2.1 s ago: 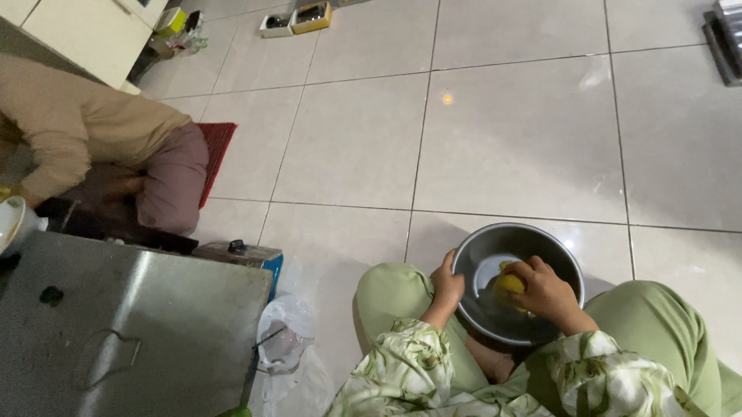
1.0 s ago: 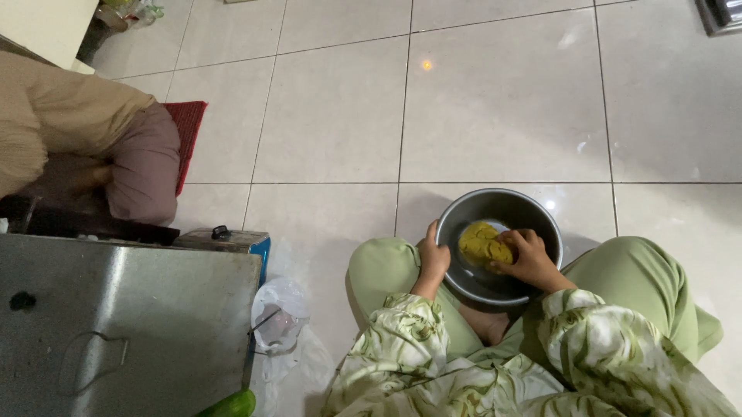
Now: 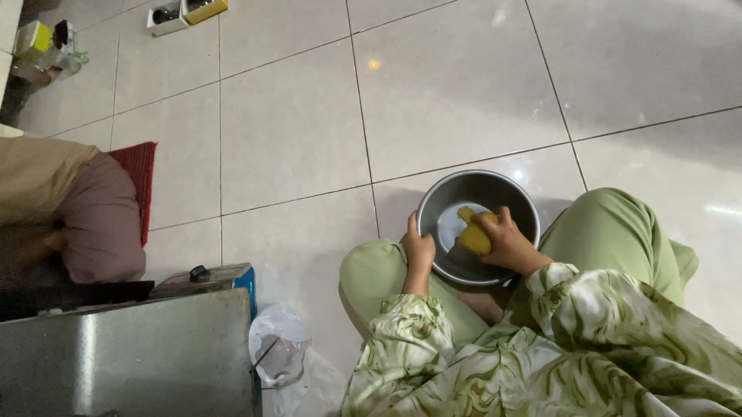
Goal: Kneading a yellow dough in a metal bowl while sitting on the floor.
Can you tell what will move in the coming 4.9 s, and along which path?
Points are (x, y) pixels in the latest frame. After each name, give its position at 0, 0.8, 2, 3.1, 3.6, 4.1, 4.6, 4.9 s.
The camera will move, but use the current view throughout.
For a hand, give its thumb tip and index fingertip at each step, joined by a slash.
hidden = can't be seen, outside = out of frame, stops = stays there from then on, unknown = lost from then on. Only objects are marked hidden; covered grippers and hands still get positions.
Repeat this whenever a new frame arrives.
yellow dough ball: (478, 233) (469, 229) (469, 252) (467, 244) (468, 239) (467, 252) (467, 246) (480, 255)
round metal bowl: (478, 227) (472, 238) (472, 238) (472, 238) (472, 238) (472, 238) (472, 238) (469, 244)
left hand: (424, 233)/(420, 209) (456, 254)/(457, 209) (455, 265)/(458, 230) (456, 262)/(459, 229) (462, 252)/(461, 227) (454, 264)/(457, 236) (459, 257)/(457, 232) (478, 280)/(477, 232)
right hand: (480, 257)/(472, 217) (475, 256)/(470, 212) (477, 267)/(464, 228) (478, 258)/(468, 223) (480, 253)/(473, 222) (480, 269)/(473, 230) (477, 261)/(474, 227) (492, 236)/(488, 212)

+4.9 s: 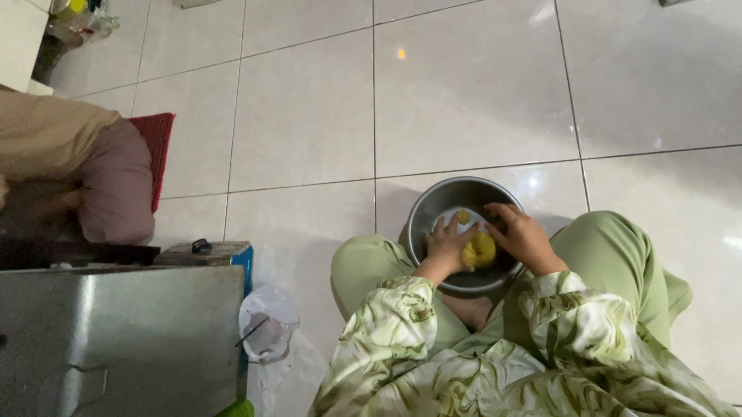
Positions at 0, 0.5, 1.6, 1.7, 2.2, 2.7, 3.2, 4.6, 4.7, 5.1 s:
yellow dough ball: (477, 248) (476, 238) (461, 246) (459, 246) (470, 243) (469, 243) (466, 245) (470, 248) stops
left hand: (472, 272)/(475, 225) (480, 254)/(483, 217) (465, 259)/(470, 237) (464, 258)/(470, 237) (463, 266)/(471, 224) (468, 259)/(483, 222) (462, 264)/(466, 231) (461, 262)/(463, 229) (468, 236)/(467, 223) (460, 212)/(463, 211)
right hand: (489, 230)/(488, 206) (504, 208)/(506, 189) (498, 216)/(502, 197) stops

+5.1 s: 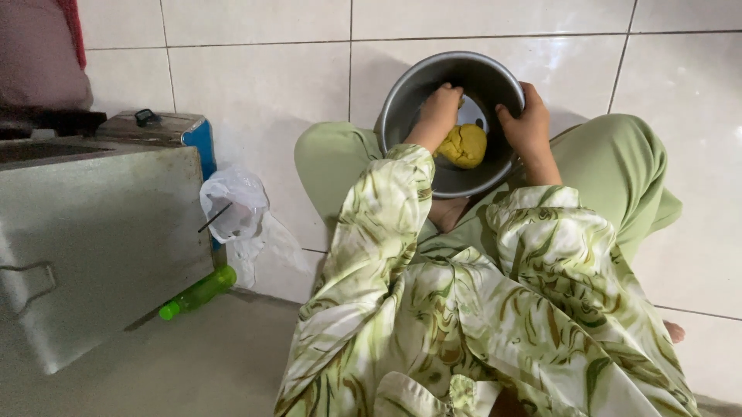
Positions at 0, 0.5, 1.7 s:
small yellow dough scrap: (443, 116) (435, 135) hidden
left hand: (455, 100)/(459, 98) (447, 144)/(431, 130) (465, 167)/(486, 131)

